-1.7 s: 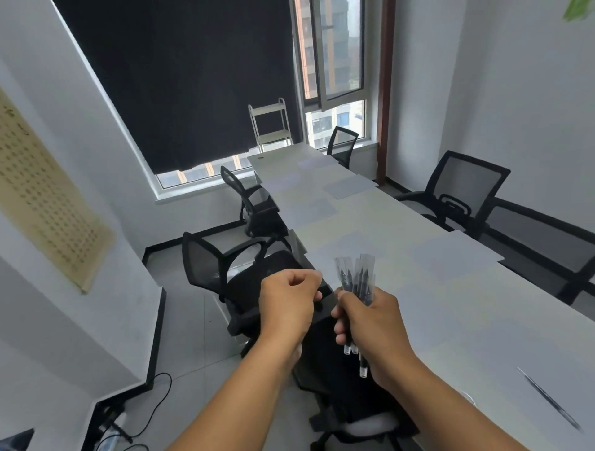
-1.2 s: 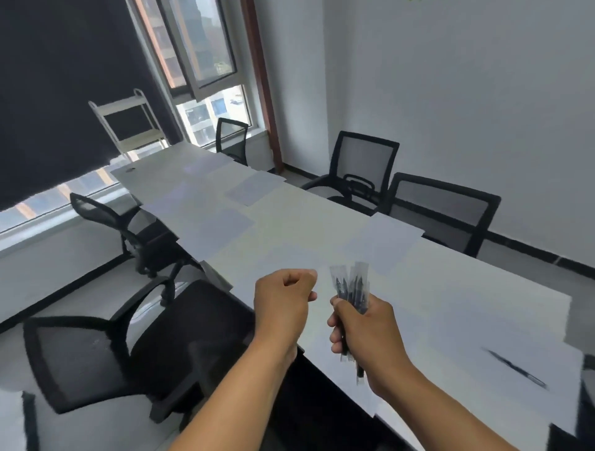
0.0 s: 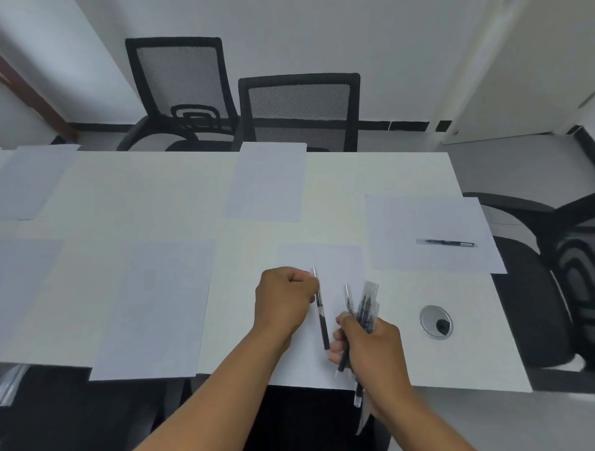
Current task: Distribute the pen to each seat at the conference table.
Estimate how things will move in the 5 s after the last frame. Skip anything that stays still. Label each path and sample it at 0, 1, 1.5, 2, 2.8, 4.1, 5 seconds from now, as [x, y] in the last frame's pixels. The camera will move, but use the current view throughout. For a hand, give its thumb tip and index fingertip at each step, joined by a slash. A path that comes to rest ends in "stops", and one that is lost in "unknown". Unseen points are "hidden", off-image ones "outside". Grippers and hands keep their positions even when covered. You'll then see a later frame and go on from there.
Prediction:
bunch of pens: [359, 339] [365, 348] [362, 343] [346, 311] outside [133, 370] [185, 339]
black pen with clear cap: [321, 312] [309, 320] stops
black pen with clear cap: hidden hidden hidden hidden hidden [93, 341] [145, 314]
left hand: [309, 291]/[310, 299] [308, 297]/[301, 300] [294, 301]/[282, 303] [243, 281]/[230, 286] outside [93, 301]/[99, 316] [157, 282]/[141, 287]
right hand: [344, 315]/[336, 330] [348, 326]/[345, 345] [343, 324]/[341, 342] [320, 289]/[318, 312] [42, 418]/[43, 436] [108, 334]/[113, 338] [178, 317]/[173, 338]

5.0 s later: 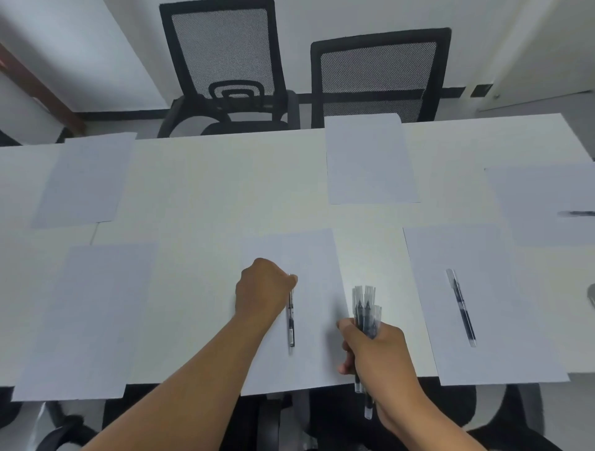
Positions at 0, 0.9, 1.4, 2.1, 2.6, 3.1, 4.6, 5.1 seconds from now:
bunch of pens: [365, 346] [357, 347] [355, 354] outside hidden hidden hidden hidden
left hand: [288, 281]/[279, 290] [289, 287]/[273, 286] [277, 285]/[254, 291] [208, 433]/outside unknown
right hand: [347, 321]/[346, 346] [337, 318]/[334, 339] [330, 323]/[329, 345] outside unknown

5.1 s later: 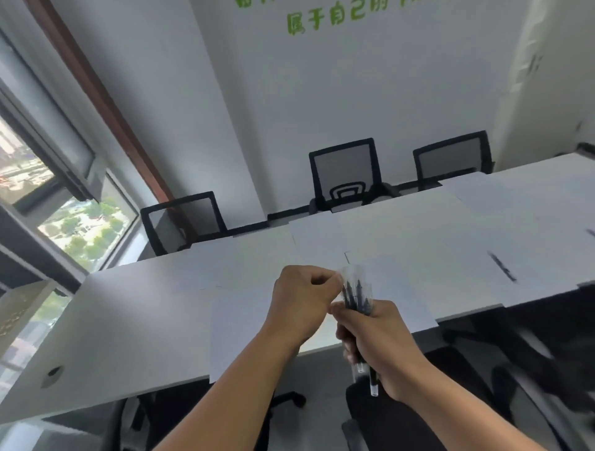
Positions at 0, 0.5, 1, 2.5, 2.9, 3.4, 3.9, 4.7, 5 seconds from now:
bunch of pens: [362, 327] [403, 308] [411, 320] [395, 318] [383, 312] [339, 317] [285, 333] [246, 345] [244, 348]
black pen with clear cap: hidden [392, 297] [379, 302] stops
left hand: [338, 276]/[333, 300] [383, 273]/[381, 283] [371, 273]/[371, 277] [364, 280]/[361, 282] [349, 268]/[345, 274] [298, 274]/[300, 282] [248, 293]/[252, 301] [234, 307]/[237, 314] [227, 313]/[230, 319]
right hand: [333, 311]/[344, 333] [388, 286]/[384, 308] [395, 304]/[392, 312] [379, 301]/[378, 309] [368, 294]/[363, 304] [322, 308]/[317, 313] [270, 318]/[263, 327] [230, 330]/[227, 336] [229, 333]/[226, 340]

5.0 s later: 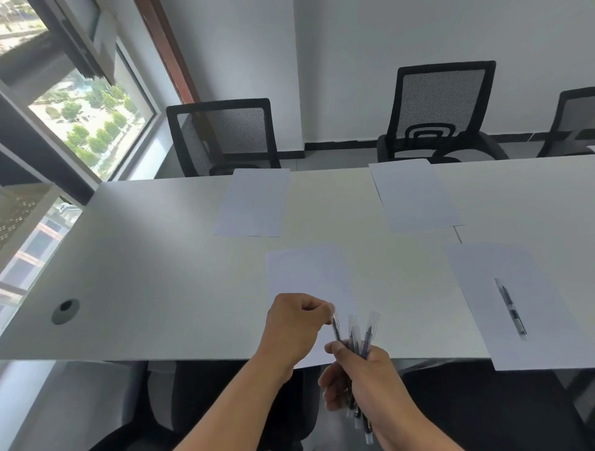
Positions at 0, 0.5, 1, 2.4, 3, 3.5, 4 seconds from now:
bunch of pens: [361, 376] [363, 370] [363, 364] [373, 357] [465, 405] outside hidden
black pen with clear cap: [338, 338] [313, 317] [309, 311] [299, 314] [299, 314] [299, 314] hidden
left hand: [328, 308]/[332, 320] [302, 284]/[298, 297] [300, 290]/[297, 290] [310, 279]/[304, 278] [388, 292]/[379, 296] outside unknown
right hand: [333, 344]/[325, 350] [340, 344]/[332, 358] [344, 341]/[336, 352] [351, 334]/[345, 342] [436, 367]/[424, 373] outside unknown

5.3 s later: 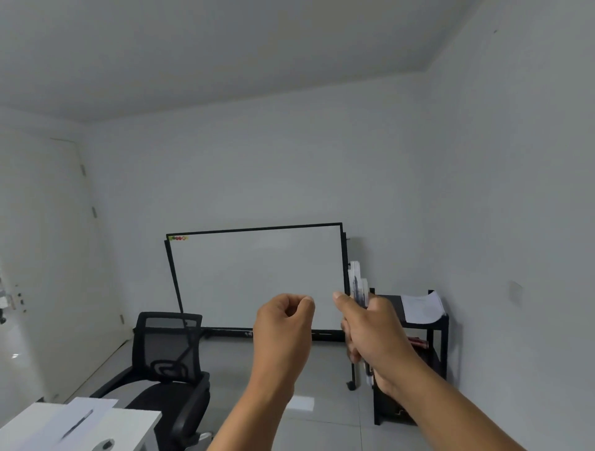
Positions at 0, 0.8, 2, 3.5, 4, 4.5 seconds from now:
bunch of pens: [362, 321] [272, 244] [221, 222] [91, 233] [23, 249] outside
left hand: [307, 299]/[313, 314] [239, 244]/[241, 251] [207, 229]/[206, 230] [81, 239]/[85, 239] [21, 253]/[26, 251] outside
right hand: [339, 294]/[350, 320] [263, 238]/[267, 243] [215, 221]/[219, 222] [83, 231]/[89, 233] [12, 246]/[20, 248] outside

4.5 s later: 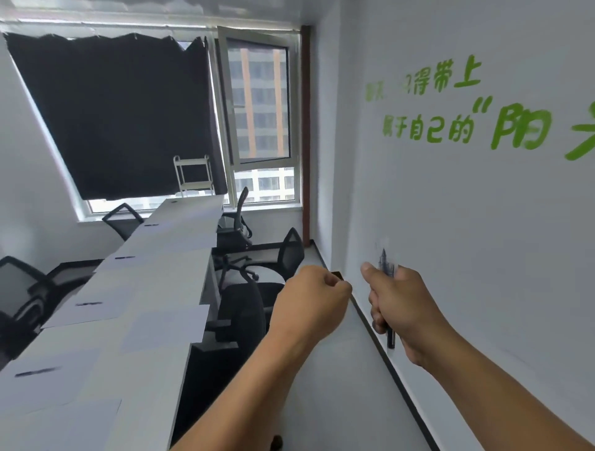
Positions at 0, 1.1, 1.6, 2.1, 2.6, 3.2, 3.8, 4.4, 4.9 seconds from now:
bunch of pens: [387, 299] [251, 196] [181, 201] [140, 216] [143, 248] [157, 275] [166, 283] [174, 288] [176, 290]
black pen with clear cap: hidden hidden hidden hidden hidden hidden [162, 288] [169, 316] [170, 326]
left hand: [337, 287]/[329, 307] [228, 200]/[230, 207] [157, 210]/[163, 217] [125, 229]/[132, 228] [131, 258]/[137, 262] [129, 280]/[140, 285] [141, 286]/[150, 287] [150, 318]/[154, 320] [153, 330]/[154, 330]
right hand: [367, 264]/[379, 289] [235, 185]/[245, 192] [166, 196]/[175, 200] [119, 211]/[130, 220] [124, 243]/[132, 249] [141, 276]/[145, 281] [152, 286]/[157, 291] [161, 290]/[167, 294] [163, 293]/[169, 297]

